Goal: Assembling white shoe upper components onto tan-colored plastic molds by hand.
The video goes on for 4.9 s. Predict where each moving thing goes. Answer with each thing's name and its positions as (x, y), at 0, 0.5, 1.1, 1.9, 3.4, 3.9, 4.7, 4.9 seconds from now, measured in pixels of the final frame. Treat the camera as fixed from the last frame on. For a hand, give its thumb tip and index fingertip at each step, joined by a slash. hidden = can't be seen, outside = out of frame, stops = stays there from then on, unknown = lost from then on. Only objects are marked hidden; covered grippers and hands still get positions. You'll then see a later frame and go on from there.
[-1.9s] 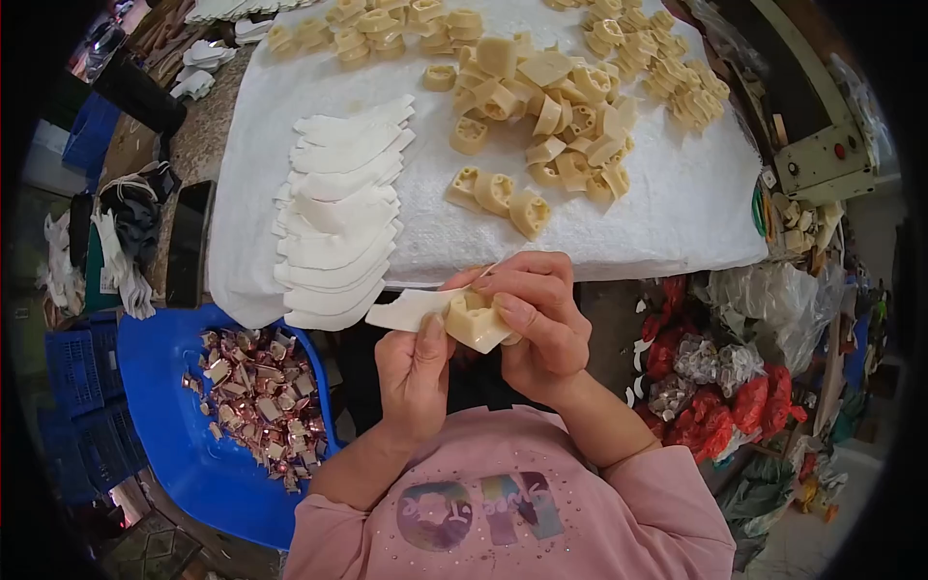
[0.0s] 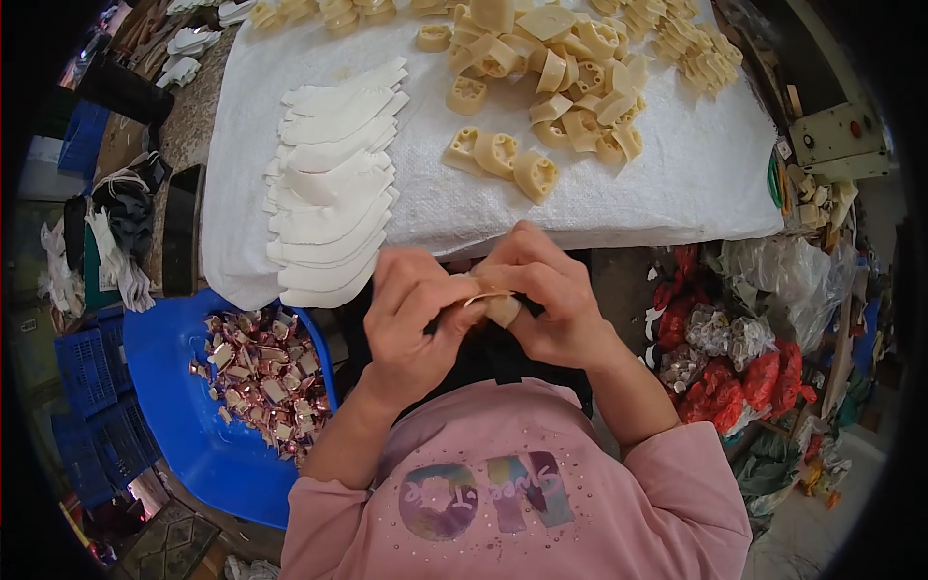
tan plastic heel mold: (476, 302) (455, 288) (484, 277) (500, 290) (479, 295) (502, 317) (467, 273) (467, 273)
white strip with metallic pink face: (478, 296) (489, 257) (503, 271) (514, 299) (468, 276) (505, 342) (445, 266) (446, 266)
left hand: (478, 296)/(465, 297) (460, 304)/(446, 305) (476, 298)/(478, 292) (487, 297)/(475, 291) (465, 282)/(483, 228) (462, 302)/(469, 225) (417, 260)/(447, 203) (454, 298)/(433, 202)
right hand: (494, 306)/(482, 292) (515, 279)/(503, 256) (521, 281)/(494, 262) (491, 262)/(469, 239) (482, 312)/(483, 245) (476, 276)/(468, 282) (477, 278)/(450, 243) (475, 273)/(473, 226)

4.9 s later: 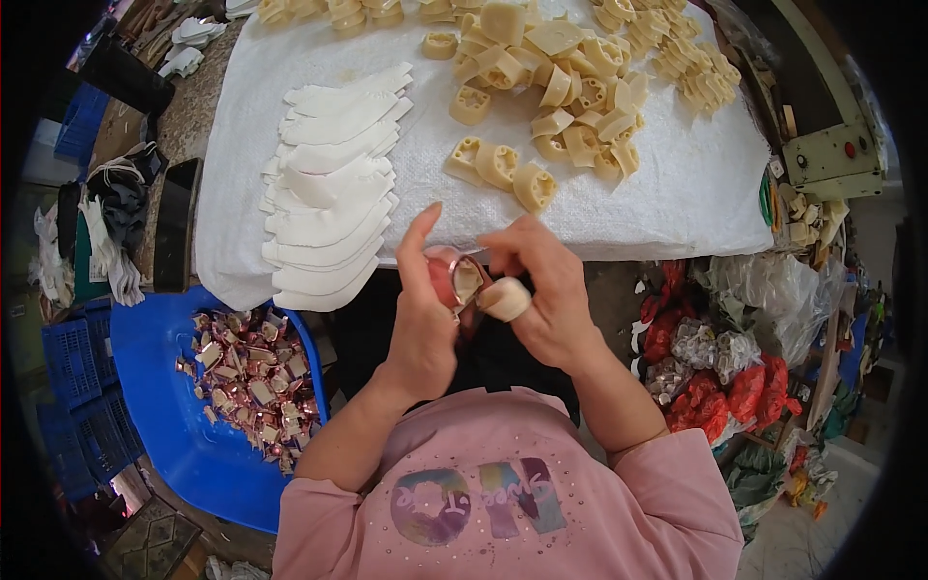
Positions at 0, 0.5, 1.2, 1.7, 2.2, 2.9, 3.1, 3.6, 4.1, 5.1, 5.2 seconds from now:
tan plastic heel mold: (465, 281) (476, 287) (481, 289) (455, 284) (214, 359) hidden hidden hidden hidden hidden hidden
white strip with metallic pink face: (445, 274) (469, 265) (474, 264) (454, 254) (213, 343) hidden hidden hidden hidden hidden hidden
tan plastic heel mold: (534, 188) (534, 188) (534, 188) (534, 188) (534, 188) (534, 188) (533, 188) (532, 187) (543, 216) (468, 287) (470, 281)
white strip with metallic pink face: (332, 186) (332, 186) (332, 186) (332, 186) (332, 186) (357, 165) (438, 76) (396, 239) (460, 196) (408, 261) (412, 262)
left hand: (454, 306)/(434, 210) (480, 305)/(470, 252) (500, 291)/(473, 268) (466, 277)/(438, 265) (229, 349)/(203, 344) (342, 254)/(310, 208) (342, 257)/(308, 205) (390, 238)/(435, 219) (439, 197)/(480, 182) (417, 269)/(457, 247) (421, 271)/(459, 246)
right hand: (473, 282)/(473, 235) (500, 239)/(489, 258) (495, 261)/(475, 260) (472, 260)/(450, 247) (388, 198)/(369, 167) (368, 196)/(369, 184) (446, 137)/(460, 117) (530, 224)/(532, 190) (564, 231)/(551, 192) (484, 283)/(484, 263) (485, 279)/(485, 262)

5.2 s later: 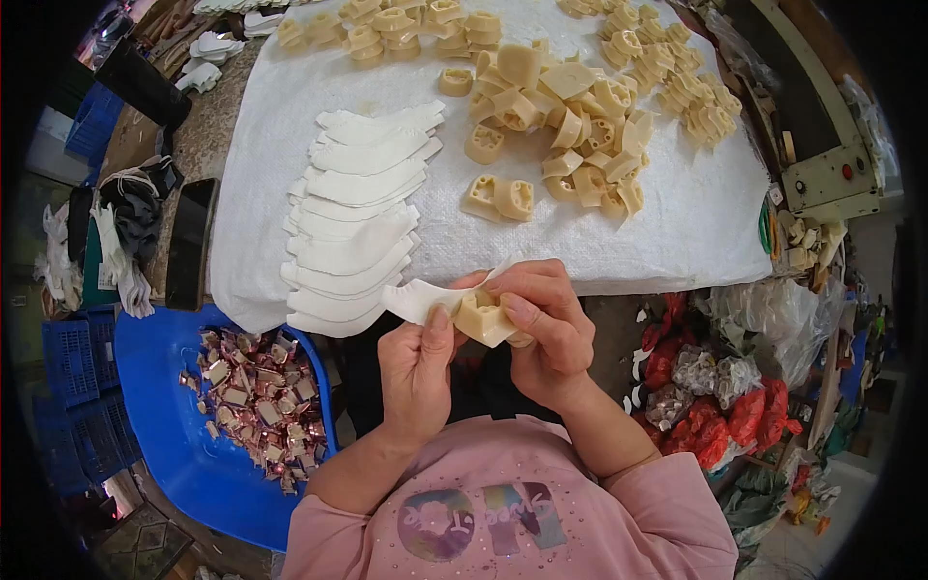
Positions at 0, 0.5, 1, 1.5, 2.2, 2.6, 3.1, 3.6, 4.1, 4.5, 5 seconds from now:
tan plastic heel mold: (484, 318) (478, 306) (476, 303) (482, 334) (435, 307) (492, 334) (487, 320) (493, 333) (489, 320) (497, 336) (494, 333)
white strip with metallic pink face: (432, 300) (433, 292) (460, 304) (477, 326) (459, 270) (506, 313) (498, 311) (513, 344) (493, 295) (485, 325) (473, 323)
left hand: (440, 307)/(474, 284) (426, 306)/(450, 280) (450, 317)/(456, 292) (477, 332)/(470, 318) (426, 327)/(432, 322) (475, 350)/(484, 344) (462, 337)/(469, 332) (475, 341)/(478, 339) (475, 321)/(470, 310) (490, 327)/(478, 319) (473, 344)/(483, 275)
right hand: (498, 316)/(502, 302) (497, 310)/(499, 299) (496, 330)/(486, 324) (497, 341)/(490, 332) (491, 353)/(500, 313) (549, 318)/(523, 305) (521, 316)/(496, 304) (486, 325)/(472, 283) (497, 314)/(498, 298) (495, 343)/(505, 318) (497, 343)/(506, 285)

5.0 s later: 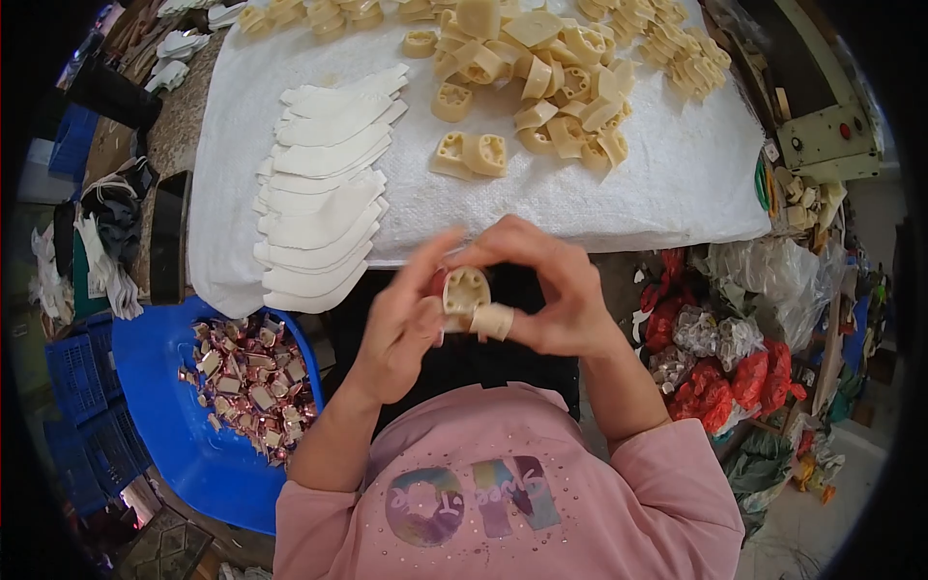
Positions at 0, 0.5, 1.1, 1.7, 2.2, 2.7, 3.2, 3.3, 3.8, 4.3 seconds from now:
tan plastic heel mold: (464, 296) (466, 312) (451, 291) (459, 296) (442, 275) (466, 293) (461, 292) (459, 288) (449, 281) (438, 273)
white strip with metallic pink face: (441, 286) (449, 289) (429, 268) (442, 286) (435, 261) (451, 273) (458, 262) (453, 259) (447, 250) (429, 249)
left hand: (441, 308)/(451, 235) (422, 298)/(447, 225) (427, 271)/(419, 222) (472, 313)/(444, 228) (487, 334)/(414, 210) (452, 302)/(454, 252) (481, 297)/(451, 265) (483, 288)/(449, 264) (471, 275)/(435, 259) (402, 261)/(441, 230)
right hand: (472, 306)/(472, 242) (460, 259)/(442, 267) (462, 294)/(430, 256) (474, 264)/(440, 260) (446, 278)/(453, 252) (474, 250)/(473, 262) (478, 263)/(459, 269) (474, 256)/(455, 258) (468, 253)/(447, 245) (477, 273)/(456, 222)

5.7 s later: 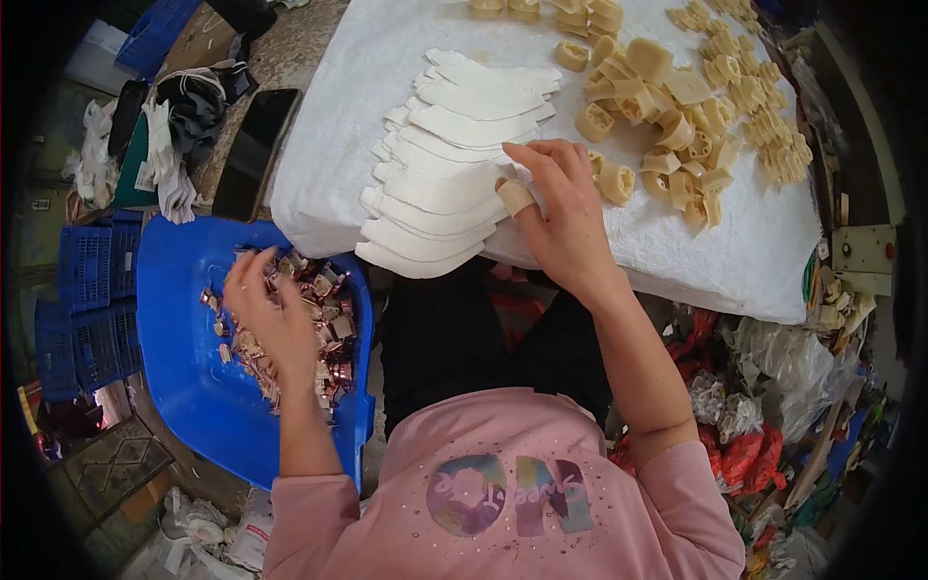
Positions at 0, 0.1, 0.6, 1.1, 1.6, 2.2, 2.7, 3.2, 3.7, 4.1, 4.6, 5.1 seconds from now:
tan plastic heel mold: (616, 183) (616, 183) (616, 183) (616, 183) (639, 210) (621, 227) (579, 298) (583, 294) (571, 266) (573, 269) (591, 295) (566, 280)
white strip with metallic pink face: (442, 188) (442, 188) (462, 211) (531, 248) (568, 185) (526, 217) (524, 250) (530, 272) (543, 265) (561, 275) hidden hidden
left hand: (284, 279)/(270, 253) (338, 257)/(328, 224) (447, 228)/(439, 146) (532, 241)/(556, 219) (579, 186)/(598, 183) (524, 214)/(554, 209) (536, 253)/(570, 239) (547, 276)/(575, 255) (532, 265)/(536, 255) (551, 279)/(563, 256) (581, 283)/(578, 280) (548, 287)/(556, 287)
right hand: (515, 194)/(509, 150) (511, 185)/(498, 142) (519, 236)/(509, 221) (591, 250)/(599, 222) (641, 239)/(644, 212) (628, 244)/(632, 212) (585, 289)/(611, 276) (579, 290)/(607, 276) (585, 294)/(586, 286) (579, 290)/(584, 278) (579, 312)/(589, 289) (566, 297)/(583, 273)

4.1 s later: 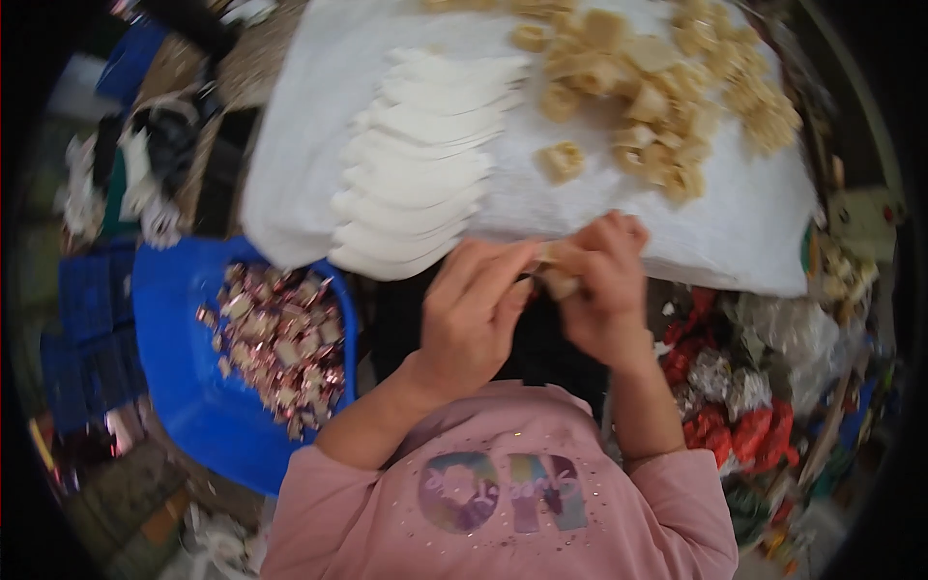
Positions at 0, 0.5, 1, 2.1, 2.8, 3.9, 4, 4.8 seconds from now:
tan plastic heel mold: (545, 257) (564, 285) (533, 270) (550, 275) (559, 284) (569, 273) (576, 280) (572, 305)
white strip with metallic pink face: (532, 264) hidden hidden (563, 270) (568, 295) (583, 287) (589, 311) (550, 294)
left hand: (523, 268)/(534, 244) (557, 271)/(553, 267) (522, 277)/(527, 277) (525, 294)/(535, 292) (540, 296)/(531, 286) (556, 288)/(552, 278) (561, 299)/(561, 289) (548, 295)/(558, 232)
right hand: (556, 277)/(559, 265) (559, 300)/(568, 276) (542, 286)/(555, 260) (577, 284)/(554, 261) (554, 266)/(540, 236) (583, 275)/(571, 225) (573, 287)/(566, 226) (559, 264)/(543, 264)

